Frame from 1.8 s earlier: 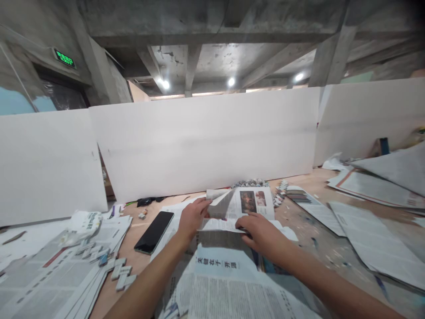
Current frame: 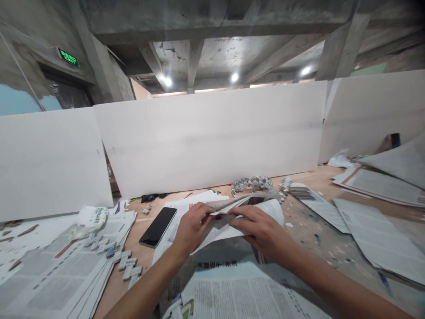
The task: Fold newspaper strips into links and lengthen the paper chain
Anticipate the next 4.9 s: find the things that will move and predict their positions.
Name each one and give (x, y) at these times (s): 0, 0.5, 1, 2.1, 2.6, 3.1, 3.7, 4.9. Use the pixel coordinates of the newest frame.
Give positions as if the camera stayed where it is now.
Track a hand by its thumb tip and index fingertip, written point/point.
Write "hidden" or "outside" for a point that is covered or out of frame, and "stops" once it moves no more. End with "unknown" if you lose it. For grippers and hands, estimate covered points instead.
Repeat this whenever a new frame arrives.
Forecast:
newspaper sheet with blue panel and colour photos: (236, 266) (235, 267) (238, 267) (238, 269) (237, 269) (244, 269) (242, 271) (193, 269)
clear plastic set square: hidden hidden hidden hidden hidden (205, 244) (213, 246) (244, 217)
left hand: (214, 215)/(218, 216) (216, 218)/(220, 218) (196, 204)/(201, 205) (178, 245)/(180, 236) (183, 217)/(186, 220) (201, 236)/(206, 232) (209, 239)/(211, 236) (192, 210)/(191, 209)
right hand: (245, 228)/(230, 227) (246, 230)/(228, 228) (247, 225)/(232, 220) (247, 228)/(236, 224) (245, 231)/(232, 227) (238, 198)/(233, 197) (215, 232)/(217, 238) unknown

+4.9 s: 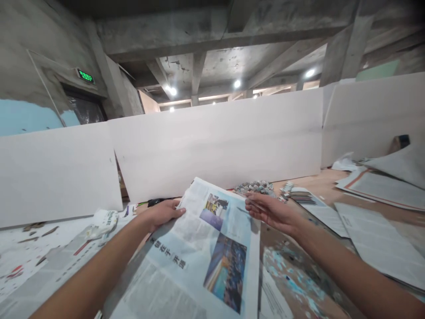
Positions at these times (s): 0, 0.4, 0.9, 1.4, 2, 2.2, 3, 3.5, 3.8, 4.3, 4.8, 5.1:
newspaper sheet with blue panel and colour photos: (193, 261) (193, 265) (185, 282) (190, 266) (190, 259) (188, 259) (188, 259) (189, 259) (189, 259) (187, 264) stops
clear plastic set square: (240, 218) (249, 210) (227, 243) (240, 216) (231, 227) (227, 223) (226, 227) (225, 228) (225, 228) (221, 228) (230, 216) (229, 216)
left hand: (193, 210)/(193, 210) (182, 223)/(182, 226) (190, 237)/(187, 237) (216, 218)/(214, 218) (205, 230)/(202, 226) (205, 234)/(203, 229) (204, 232)/(199, 231) (206, 230)/(199, 229) (205, 230)/(199, 228) (213, 224)/(212, 225) (219, 225)/(216, 219) (219, 224)/(216, 220)

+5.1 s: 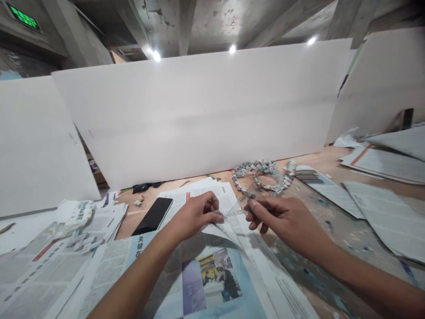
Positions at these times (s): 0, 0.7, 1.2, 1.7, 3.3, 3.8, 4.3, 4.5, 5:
newspaper sheet with blue panel and colour photos: (183, 282) (183, 281) (183, 281) (183, 281) (201, 299) (152, 295) hidden hidden (298, 300)
left hand: (224, 219)/(219, 213) (226, 225)/(223, 226) (225, 227)/(220, 227) (226, 227)/(221, 227) (192, 206)/(175, 216) (138, 174)/(133, 181) unknown

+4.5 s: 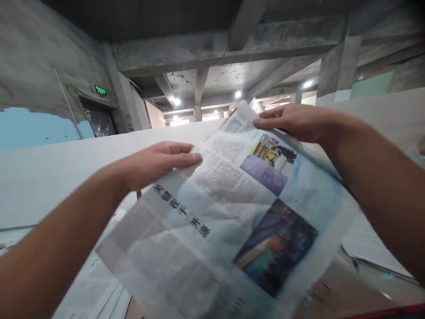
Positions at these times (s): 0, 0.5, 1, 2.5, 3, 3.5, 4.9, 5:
newspaper sheet with blue panel and colour photos: (226, 222) (262, 256) (258, 260) (247, 260) (244, 256) (244, 254) (247, 260) (247, 260)
left hand: (204, 163)/(206, 168) (234, 246)/(229, 252) (218, 221)/(213, 215) (207, 226)/(207, 228) (205, 226)/(205, 229) (204, 226)/(203, 230) (207, 227)/(207, 233) (206, 227)/(206, 233)
right hand: (253, 126)/(250, 132) (227, 204)/(230, 203) (219, 222)/(216, 217) (213, 223)/(221, 233) (210, 227)/(211, 229) (212, 220)/(220, 230) (211, 225)/(219, 233) (211, 226)/(219, 234)

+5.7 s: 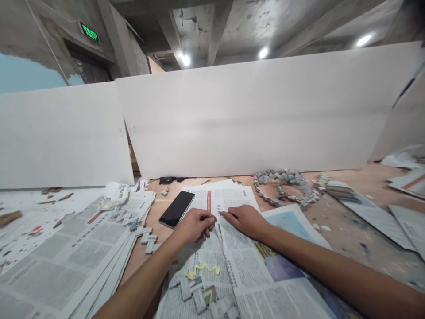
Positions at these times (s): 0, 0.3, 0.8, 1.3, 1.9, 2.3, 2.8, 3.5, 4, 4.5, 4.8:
newspaper sheet with blue panel and colour photos: (278, 273) (277, 268) (278, 269) (279, 270) (278, 269) (278, 270) (278, 268) (279, 271) (281, 274) (281, 273) (290, 279)
clear plastic set square: (214, 231) (213, 231) (215, 232) (218, 234) (214, 234) (218, 236) (216, 237) (219, 243) (220, 244) stops
left hand: (218, 219)/(215, 229) (216, 219)/(210, 229) (218, 220)/(213, 225) (221, 223)/(215, 226) (217, 226)/(211, 228) (221, 222)/(215, 226) (221, 227)/(213, 230) (226, 232)/(216, 235) stops
right hand: (223, 214)/(231, 223) (222, 211)/(230, 220) (223, 208)/(231, 217) (223, 208)/(231, 215) (223, 207)/(231, 215) (223, 203)/(231, 210) (223, 202)/(231, 209) (224, 203)/(231, 209) (226, 209)/(226, 197) (235, 223)/(232, 207) (237, 223)/(233, 207)

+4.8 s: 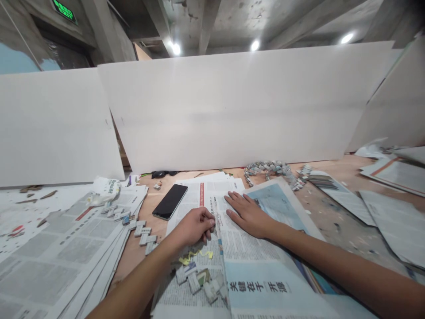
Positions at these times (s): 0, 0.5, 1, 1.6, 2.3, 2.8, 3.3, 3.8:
newspaper sheet with blue panel and colour photos: (271, 257) (271, 257) (271, 257) (271, 257) (278, 267) (282, 269) stops
clear plastic set square: (214, 233) (216, 236) (219, 243) (217, 248) (218, 250) (219, 254) (220, 251) (220, 262)
left hand: (220, 221)/(213, 222) (222, 222)/(215, 225) (222, 228)/(214, 233) (220, 232)/(211, 236) (222, 239)/(214, 238) (224, 243)/(214, 242) (226, 239)/(218, 242) (227, 249)/(219, 246)

